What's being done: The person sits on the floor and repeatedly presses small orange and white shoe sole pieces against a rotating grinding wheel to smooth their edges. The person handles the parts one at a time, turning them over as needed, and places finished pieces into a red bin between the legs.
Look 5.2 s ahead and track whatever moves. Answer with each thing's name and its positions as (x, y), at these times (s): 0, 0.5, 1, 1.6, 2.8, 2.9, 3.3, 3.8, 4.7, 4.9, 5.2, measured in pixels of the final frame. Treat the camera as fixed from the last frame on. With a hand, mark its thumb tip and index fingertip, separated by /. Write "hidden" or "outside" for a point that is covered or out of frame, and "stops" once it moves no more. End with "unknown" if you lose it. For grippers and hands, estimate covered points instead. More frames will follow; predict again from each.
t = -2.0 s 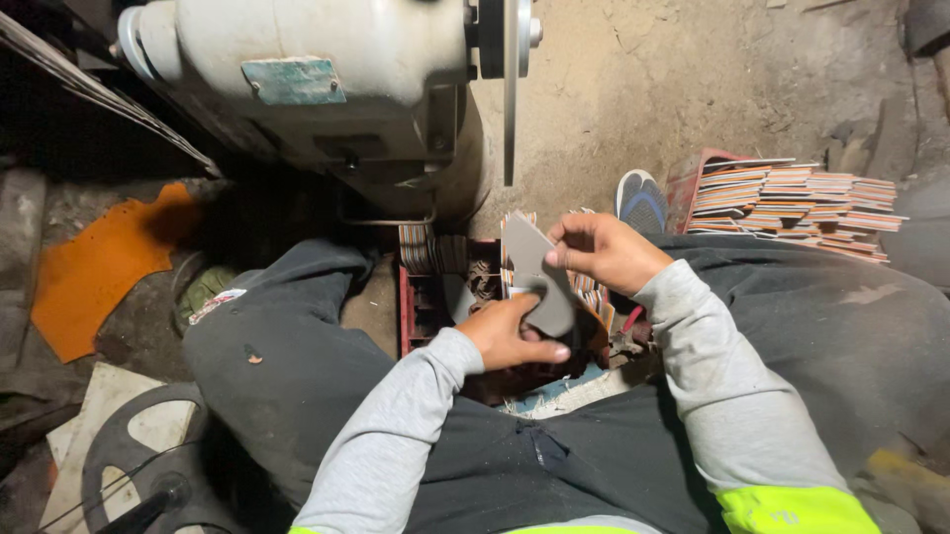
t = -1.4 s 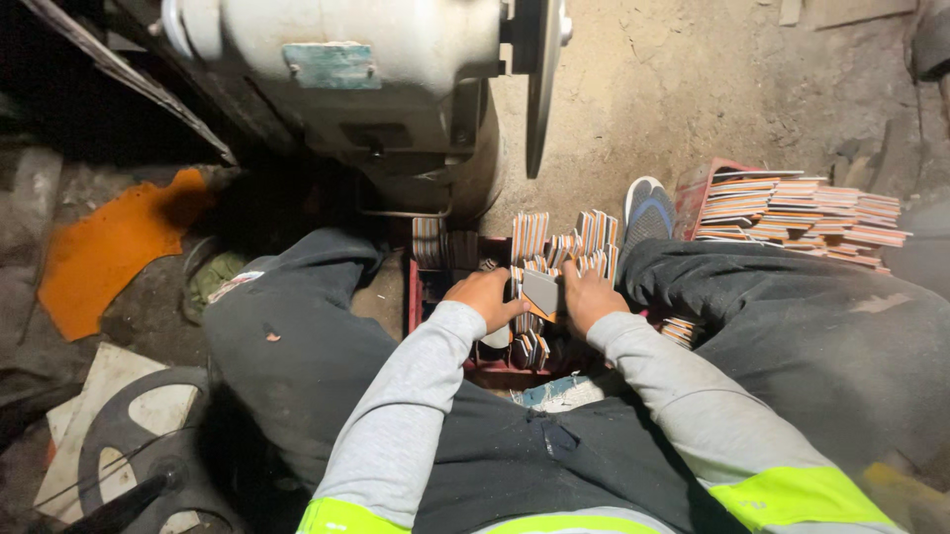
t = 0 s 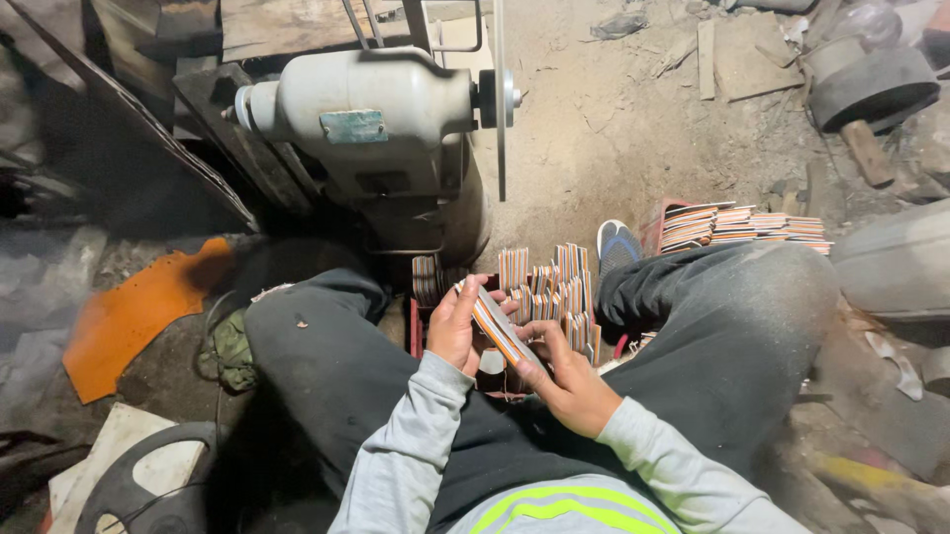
stack of orange and white sole pieces: (500, 328) (485, 301) (469, 323) (476, 326) (456, 332) (457, 332) (479, 345) (504, 347) (505, 347) (505, 349) (483, 345)
left hand: (468, 281)/(484, 280) (459, 254)/(473, 252) (443, 282)/(456, 277) (461, 292)/(463, 283) (463, 322)/(459, 317) (461, 322)/(459, 319) (493, 352)/(479, 341) (505, 365)/(499, 345) (502, 371)/(499, 346) (503, 384)/(496, 354) (506, 344)/(484, 340)
right hand: (524, 363)/(526, 336) (508, 362)/(507, 317) (494, 376)/(506, 342) (503, 355)/(514, 346) (502, 373)/(496, 357) (501, 370)/(498, 355) (504, 334)/(507, 321) (510, 333)/(513, 320) (514, 338)/(515, 325) (516, 336)/(520, 326) (526, 324)/(529, 311)

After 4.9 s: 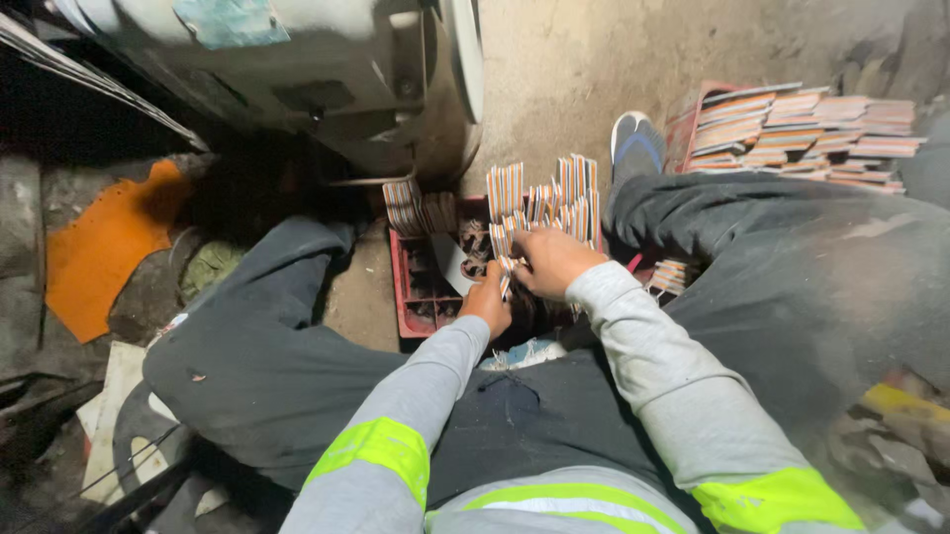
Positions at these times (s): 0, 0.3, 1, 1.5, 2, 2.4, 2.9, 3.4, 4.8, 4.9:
stack of orange and white sole pieces: (506, 276) (480, 271) (431, 286) (431, 305) (454, 301) (487, 288) (496, 305) (515, 306) hidden hidden
white curved sole piece: hidden hidden hidden (458, 265) (481, 258) (536, 223) (541, 209) (523, 228) (482, 107) (484, 110)
left hand: (505, 307)/(498, 274) (506, 271)/(482, 264) (418, 246)/(420, 235) (433, 275)/(425, 262) (452, 273)/(439, 256) (494, 278)/(486, 257) (498, 289)/(496, 281) (512, 322)/(496, 278) (500, 171)/(500, 146) (503, 176)/(503, 151)
right hand: (516, 271)/(522, 256) (529, 257)/(533, 238) (462, 308)/(479, 295) (470, 292)/(473, 286) (511, 297)/(505, 271) (558, 277)/(568, 257) (558, 267)/(569, 247) (549, 266)/(539, 251) (512, 127)/(488, 68) (512, 134)/(488, 75)

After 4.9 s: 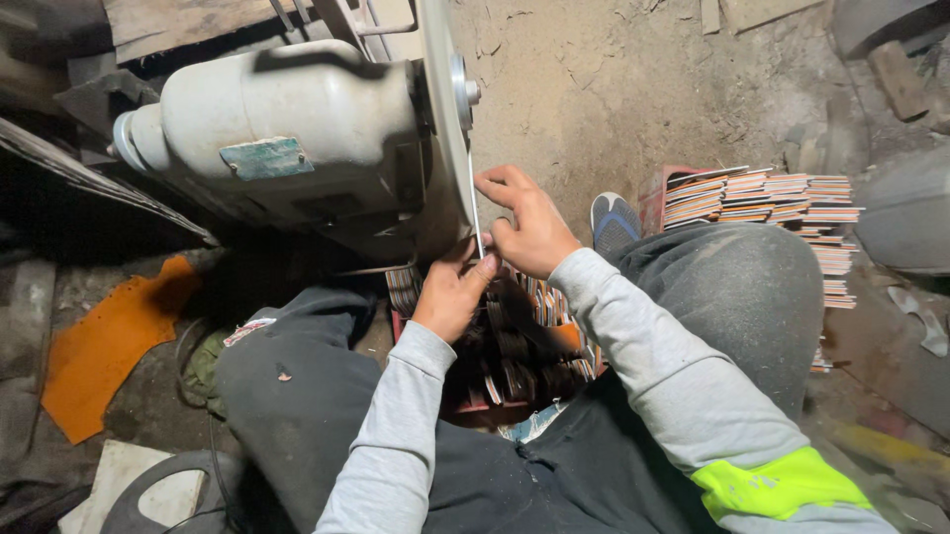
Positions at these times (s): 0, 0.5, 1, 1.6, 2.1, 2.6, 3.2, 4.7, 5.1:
white curved sole piece: (475, 208) (495, 260) (480, 230) (484, 226) (478, 239) (480, 241) (493, 237) (473, 227) (498, 239)
left hand: (494, 260)/(492, 239) (499, 325)/(484, 282) (502, 301)/(503, 263) (501, 299)/(498, 265) (499, 309)/(502, 276) (502, 312)/(503, 280) (509, 312)/(507, 282) (488, 293)/(495, 273) (506, 315)/(495, 276)
right hand: (500, 226)/(477, 181) (531, 266)/(505, 246) (502, 242)/(477, 202) (502, 246)/(480, 207) (506, 254)/(478, 219) (496, 258)/(476, 220) (512, 263)/(490, 222) (486, 262)/(470, 217) (518, 256)/(500, 236)

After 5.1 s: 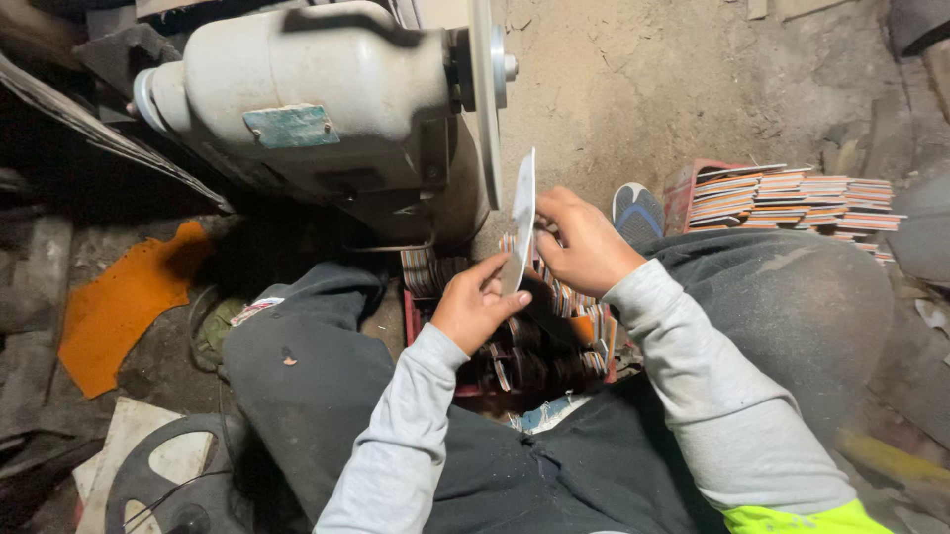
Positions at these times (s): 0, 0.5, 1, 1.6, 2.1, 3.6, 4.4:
white curved sole piece: (522, 220) (499, 187) (532, 247) (525, 224) (502, 195) (515, 211) (513, 222)
left hand: (526, 299)/(516, 258) (512, 246)/(516, 231) (570, 313)/(550, 298) (530, 285)/(514, 250) (507, 240)/(517, 233) (523, 274)/(520, 246) (523, 279)/(514, 250)
right hand: (543, 237)/(526, 217) (523, 207)/(497, 153) (558, 293)/(540, 246) (547, 206)/(539, 192) (539, 211)/(507, 172) (538, 218)/(521, 201) (541, 230)/(524, 211)

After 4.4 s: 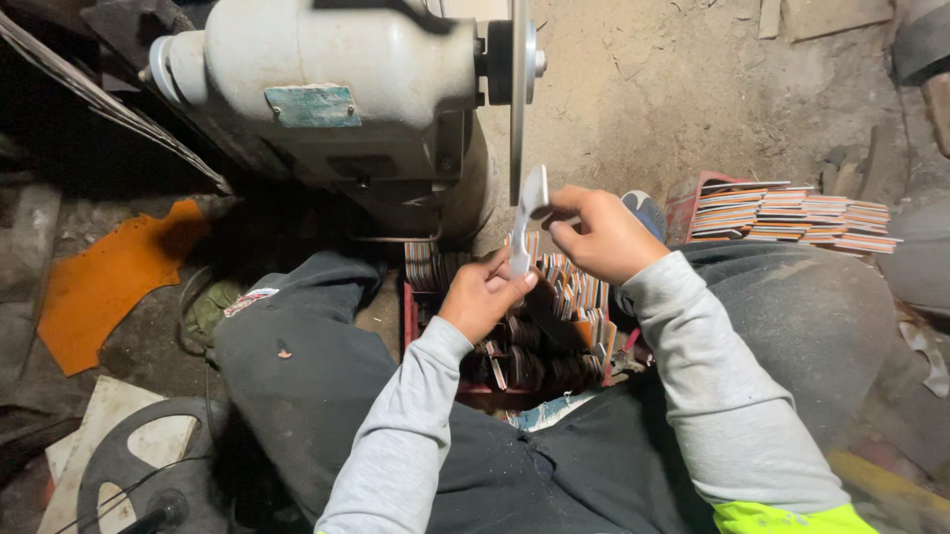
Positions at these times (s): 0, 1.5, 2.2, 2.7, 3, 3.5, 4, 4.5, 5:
white curved sole piece: (525, 220) (516, 248) (577, 261) (575, 257) (572, 256) (574, 236) (545, 206) (513, 199) (535, 255)
left hand: (532, 276)/(523, 248) (516, 300)/(493, 268) (531, 327)/(542, 294) (540, 324)/(546, 317) (541, 327)/(544, 324) (564, 317)/(550, 278) (547, 275)/(548, 249) (523, 270)/(527, 248) (528, 314)/(517, 282)
right hand: (555, 228)/(538, 208) (579, 256)/(560, 251) (600, 272)/(603, 267) (599, 276)/(604, 267) (597, 268)/(603, 256) (581, 247)/(592, 238) (561, 207)/(553, 177) (549, 214)/(519, 169) (565, 267)/(552, 224)

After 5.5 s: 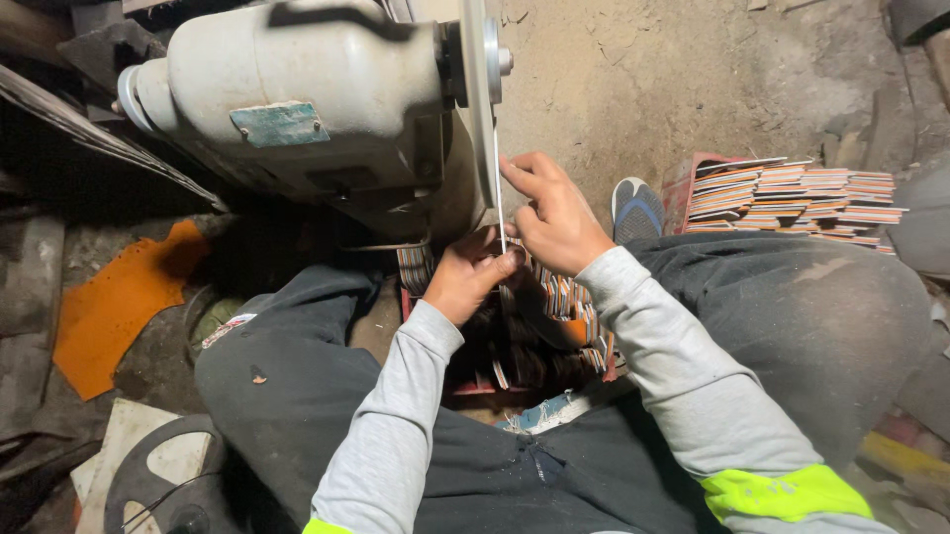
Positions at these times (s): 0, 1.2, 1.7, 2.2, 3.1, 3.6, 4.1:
white curved sole piece: (499, 193) (499, 207) (546, 257) (560, 284) (575, 307) stops
orange and gray curved sole piece: (551, 323) (551, 323) (546, 323) (543, 323) (542, 270) (504, 201) (495, 208)
left hand: (514, 260)/(516, 238) (515, 282)/(517, 250) (553, 338)/(537, 284) (536, 330)/(544, 319) (541, 324)/(501, 258) (521, 265)/(525, 257) (513, 281)/(517, 264)
right hand: (528, 210)/(498, 161) (526, 233)/(502, 187) (566, 259)/(564, 230) (580, 268)/(578, 260) (559, 246)/(571, 232) (527, 194)/(505, 158) (527, 213)/(498, 175)

